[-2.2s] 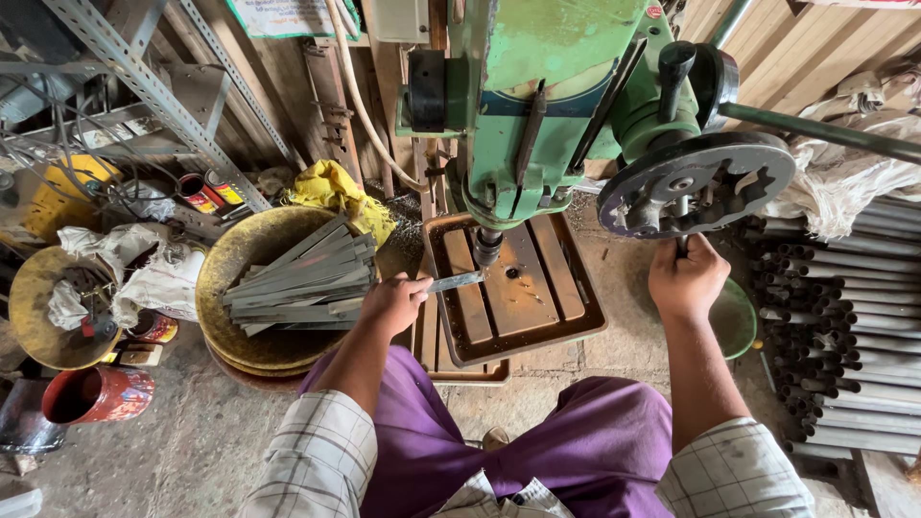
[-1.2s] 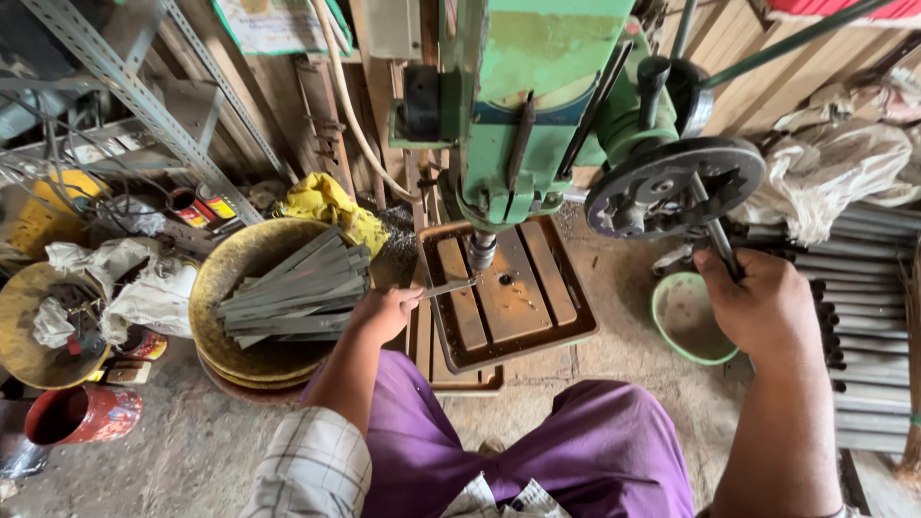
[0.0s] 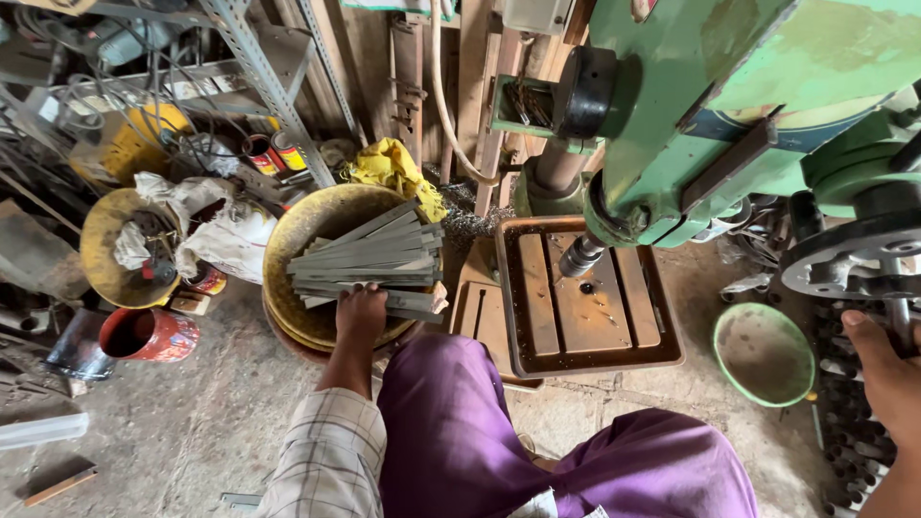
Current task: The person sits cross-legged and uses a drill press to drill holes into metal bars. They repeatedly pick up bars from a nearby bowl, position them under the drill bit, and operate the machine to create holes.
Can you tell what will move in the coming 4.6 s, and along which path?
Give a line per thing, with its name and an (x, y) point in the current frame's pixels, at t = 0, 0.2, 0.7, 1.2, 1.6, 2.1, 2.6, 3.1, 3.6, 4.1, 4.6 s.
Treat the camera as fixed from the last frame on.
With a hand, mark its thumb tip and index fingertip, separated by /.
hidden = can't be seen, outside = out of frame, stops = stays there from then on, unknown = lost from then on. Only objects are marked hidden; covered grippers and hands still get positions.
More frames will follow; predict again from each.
flat grey metal bar: hidden hidden (525, 315) (520, 262) (529, 289) stops
drill press feed lever: (897, 299) (908, 306) (882, 297) (890, 295) (888, 301) (857, 294) (854, 293) (821, 284) (819, 279) (816, 279) (810, 277)
left hand: (376, 304)/(381, 305) (386, 299)/(392, 287) (508, 319)/(517, 316) (506, 270)/(504, 264) (517, 294)/(519, 282) (516, 290)/(518, 282) (517, 289)/(517, 281) (515, 289)/(517, 282) (504, 292)/(507, 278) stops
right hand: (857, 326)/(866, 365) (864, 328)/(865, 366) (840, 324)/(868, 365) (851, 329)/(874, 353) (847, 322)/(873, 357) (814, 311)/(829, 337) (814, 309)/(829, 339) (802, 290)/(805, 325) (800, 282)/(803, 320) (802, 285)/(800, 320) (800, 282)/(797, 312)

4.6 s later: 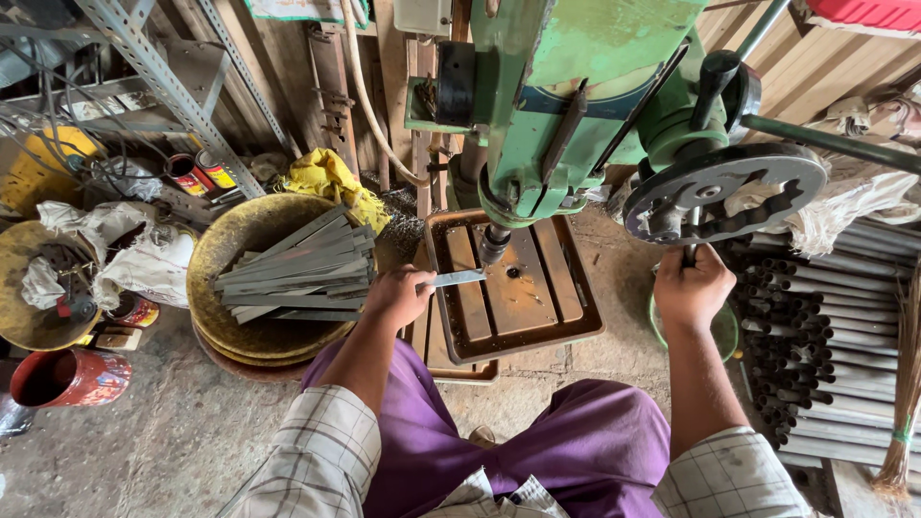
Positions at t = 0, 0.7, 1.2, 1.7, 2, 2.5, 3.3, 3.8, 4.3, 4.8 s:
flat grey metal bar: (450, 279) (450, 278) (447, 277) (449, 277) (449, 276) (448, 280) (397, 260) (405, 239) (447, 286) (450, 280)
drill press feed lever: (691, 237) (685, 238) (721, 235) (749, 233) (765, 224) (756, 228) (749, 232) (753, 236) (748, 239) (724, 247)
left hand: (430, 288)/(432, 277) (429, 286)/(430, 275) (430, 290)/(431, 273) (425, 286)/(432, 276) (424, 286)/(432, 275) (423, 289)/(432, 277) (390, 263)/(407, 258) (396, 277)/(392, 254) (414, 296)/(427, 279) (422, 287)/(430, 275)
right hand: (684, 242)/(684, 270) (674, 239)/(676, 264) (699, 265)/(711, 279) (718, 268)/(747, 296) (738, 269)/(771, 298) (726, 269)/(750, 293) (718, 270)/(742, 295) (720, 273)/(742, 296) (716, 276)/(741, 301) (685, 271)/(710, 292)

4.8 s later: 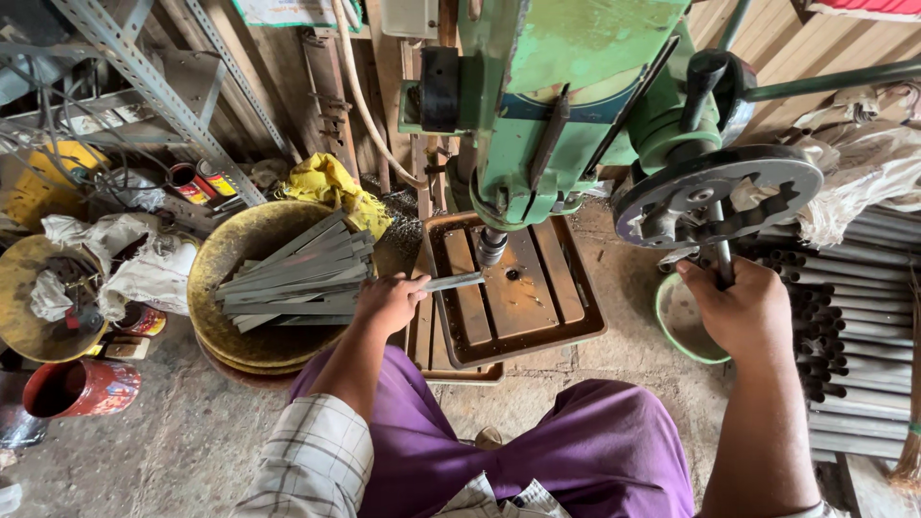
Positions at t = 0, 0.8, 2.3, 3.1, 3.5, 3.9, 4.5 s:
drill press feed lever: (721, 245) (706, 241) (692, 231) (686, 230) (672, 230) (720, 233) (788, 241)
left hand: (420, 292)/(428, 279) (419, 291)/(428, 278) (436, 288)/(434, 280) (437, 288)/(434, 281) (434, 290)/(433, 280) (422, 297)/(420, 291) (301, 351)/(299, 355)
right hand: (682, 270)/(708, 290) (677, 258)/(699, 291) (677, 237)/(685, 259) (673, 234)/(681, 256) (655, 233)/(664, 251) (700, 270)/(724, 290) (749, 265)/(754, 287)

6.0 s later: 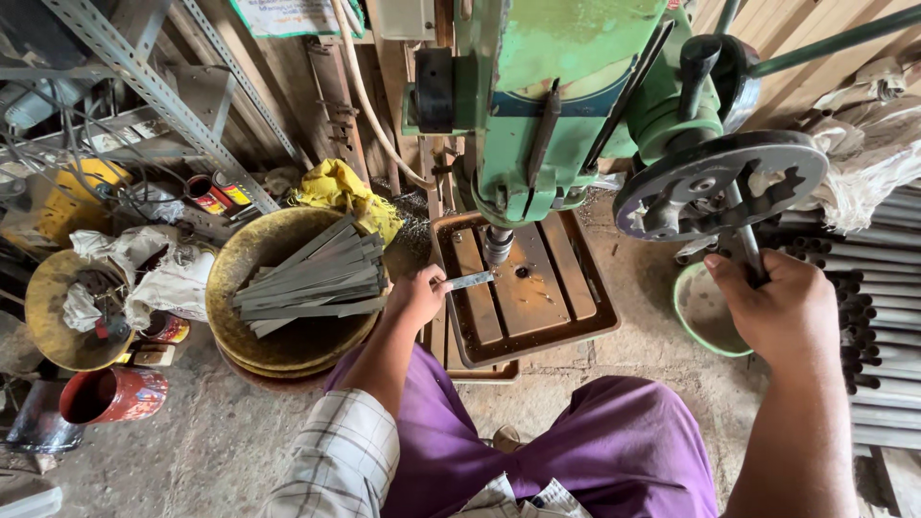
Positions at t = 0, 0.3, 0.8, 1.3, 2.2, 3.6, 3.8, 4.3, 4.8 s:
flat grey metal bar: (463, 282) (466, 281) (464, 281) (463, 281) (459, 281) (460, 281) (460, 282) (460, 285) (410, 259)
drill press feed lever: (745, 233) (740, 234) (714, 233) (718, 233) (698, 222) (692, 224) (683, 226) (744, 221) (738, 223)
left hand: (448, 284)/(442, 281) (448, 281)/(448, 281) (447, 282)/(449, 282) (445, 279)/(447, 280) (444, 291)/(436, 283) (443, 287)/(436, 283) (442, 289)/(437, 285) (445, 303)/(437, 293) (399, 266)/(403, 261)
right hand: (712, 262)/(748, 293) (705, 259)/(732, 279) (687, 246)/(707, 279) (688, 249)/(708, 280) (684, 232)/(694, 258) (678, 227)/(685, 253) (666, 226)/(676, 247) (723, 261)/(747, 270) (708, 258)/(734, 269)

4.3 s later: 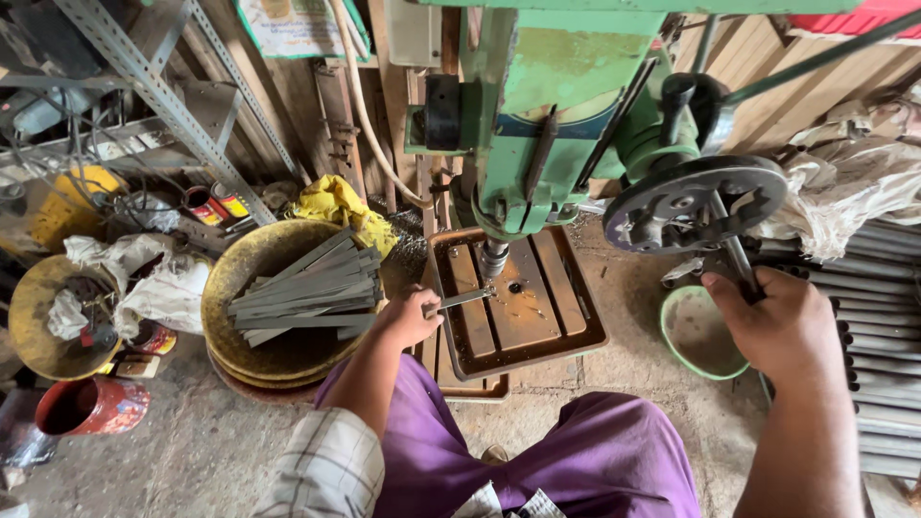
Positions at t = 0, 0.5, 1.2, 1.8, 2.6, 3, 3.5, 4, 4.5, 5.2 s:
flat grey metal bar: (458, 299) (409, 272) (438, 284) (453, 299) stops
drill press feed lever: (731, 246) (725, 247) (721, 250) (715, 253) (696, 254) (701, 254) (707, 256) (708, 257) (708, 256) (686, 250)
left hand: (442, 316)/(435, 306) (398, 278)/(402, 274) (414, 307)/(413, 296) (421, 303)/(423, 301) (419, 303)/(424, 300) (435, 302)/(441, 296) stops
right hand: (711, 283)/(734, 292) (697, 279)/(722, 291) (692, 280)/(719, 304) (685, 277)/(709, 302) (676, 264)/(685, 293) (676, 268)/(695, 300) (675, 276)/(697, 299) (674, 276)/(700, 302) (676, 274)/(698, 299) (676, 259)/(681, 289)

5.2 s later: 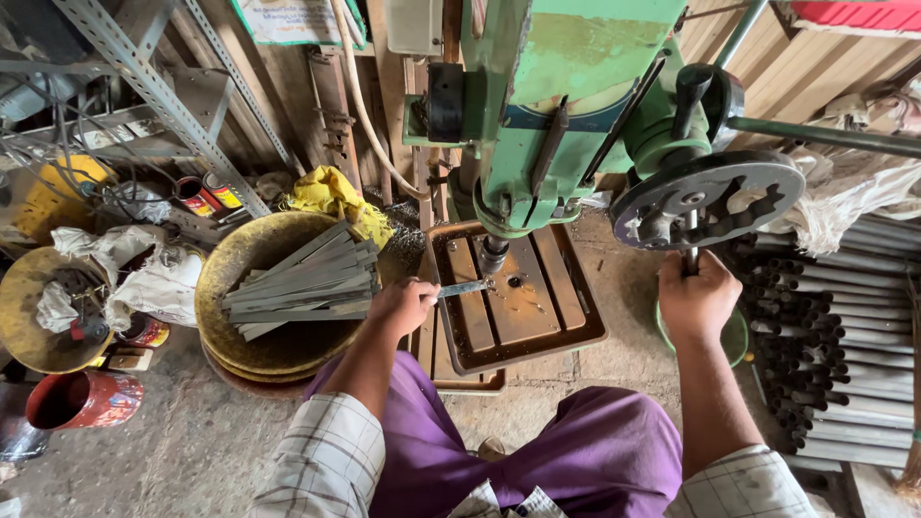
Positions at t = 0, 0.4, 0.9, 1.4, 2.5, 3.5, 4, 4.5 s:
flat grey metal bar: (458, 289) (458, 289) (457, 289) (457, 288) (354, 334) hidden hidden hidden
flat grey metal bar: hidden hidden hidden hidden hidden (347, 288) (459, 289) (462, 285)
drill press feed lever: (691, 243) (692, 242) (687, 243) (684, 242) (761, 237) (774, 267) (740, 249) (720, 241)
left hand: (435, 296)/(437, 293) (437, 292)/(435, 294) (435, 293)/(438, 293) (433, 293)/(438, 290) (334, 337)/(341, 340) (342, 296)/(340, 282) (447, 294)/(452, 289) (451, 290)/(452, 281)
right hand: (680, 253)/(685, 283) (680, 251)/(683, 277) (678, 248)/(679, 274) (672, 242)/(677, 268) (740, 255)/(724, 254) (738, 261)/(728, 273) (720, 257)/(709, 259) (701, 249)/(698, 268)

